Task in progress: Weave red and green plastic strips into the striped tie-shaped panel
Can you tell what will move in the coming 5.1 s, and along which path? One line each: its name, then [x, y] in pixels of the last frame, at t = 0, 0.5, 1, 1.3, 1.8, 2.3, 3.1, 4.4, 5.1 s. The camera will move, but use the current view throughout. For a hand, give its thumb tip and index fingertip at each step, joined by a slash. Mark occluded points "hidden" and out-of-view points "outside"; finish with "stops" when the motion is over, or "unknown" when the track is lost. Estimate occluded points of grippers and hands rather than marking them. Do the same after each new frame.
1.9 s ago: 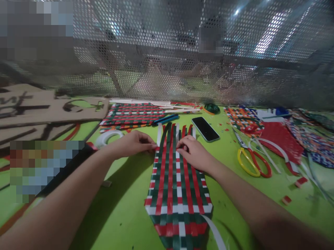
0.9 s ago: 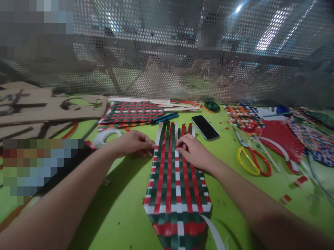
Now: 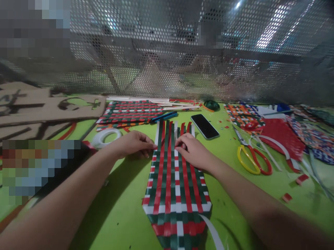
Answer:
right hand: [177, 148]/[176, 148] [177, 148]/[176, 148] [179, 148]/[175, 144] [179, 148]/[174, 147] [180, 149]/[175, 147] [184, 150]/[176, 148] [179, 154]/[174, 147] stops

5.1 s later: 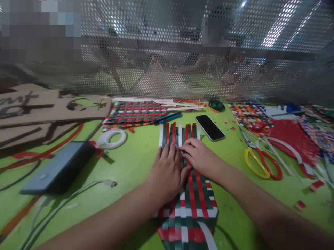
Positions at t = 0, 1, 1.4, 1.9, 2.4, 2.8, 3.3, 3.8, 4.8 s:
red, green and white woven tie-shaped panel: [185, 187] [186, 187] [187, 191] [188, 191] [187, 192] [188, 196] stops
scissors with yellow and red handles: [257, 154] [257, 154] [257, 154] [247, 152] hidden [142, 112] [138, 121] [137, 123] [133, 127]
left hand: [190, 167]/[181, 149] [196, 175]/[184, 148] [198, 175]/[186, 150] [197, 172]/[186, 149] [196, 171]/[186, 149] [194, 172]/[184, 151] [195, 171]/[184, 152] [195, 172]/[186, 153] [194, 171]/[188, 155]
right hand: [184, 154]/[177, 152] [199, 152]/[192, 151] [239, 135]/[243, 134] unknown

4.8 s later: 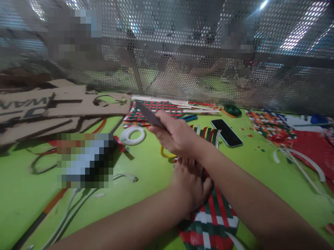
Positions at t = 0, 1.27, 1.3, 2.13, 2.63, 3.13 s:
red, green and white woven tie-shaped panel: [207, 201] [206, 203] [206, 203] [206, 202] [202, 197] [199, 193]
scissors with yellow and red handles: [161, 128] [149, 133] [148, 134] [166, 123] hidden [292, 157]
left hand: [213, 176]/[204, 159] [213, 179]/[207, 166] [213, 179]/[208, 166] [214, 179]/[205, 160] [215, 177]/[202, 154] [186, 138]/[181, 141]
right hand: [148, 132]/[154, 130] [142, 140]/[146, 136] [142, 140]/[146, 136] [151, 129]/[155, 126] [250, 94]/[241, 100] [268, 133]/[284, 143]

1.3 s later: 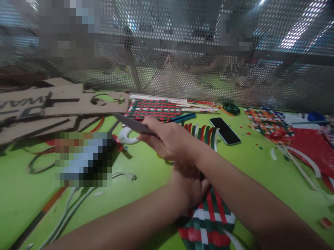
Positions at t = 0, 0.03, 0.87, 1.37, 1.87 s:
red, green and white woven tie-shaped panel: [205, 200] [205, 200] [204, 199] [200, 194] [197, 190]
scissors with yellow and red handles: [146, 131] [145, 132] [164, 120] [247, 115] [276, 150]
left hand: [211, 176]/[206, 163] [211, 176]/[206, 164] [212, 176]/[203, 158] [213, 174]/[200, 152] [184, 136]/[180, 139]
right hand: [139, 138]/[144, 134] [139, 138]/[144, 134] [148, 127]/[152, 123] [248, 91]/[239, 97] [267, 131]/[281, 140]

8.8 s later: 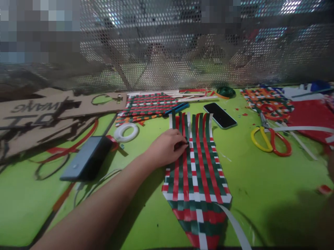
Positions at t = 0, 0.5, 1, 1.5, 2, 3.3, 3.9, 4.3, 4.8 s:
left hand: [186, 146]/[187, 145] [183, 141]/[183, 143] [182, 155]/[178, 142] [184, 157]/[177, 142] [188, 154]/[186, 140] [183, 175]/[182, 146] [180, 181]/[182, 150] [184, 171]/[182, 143] [187, 165]/[180, 139]

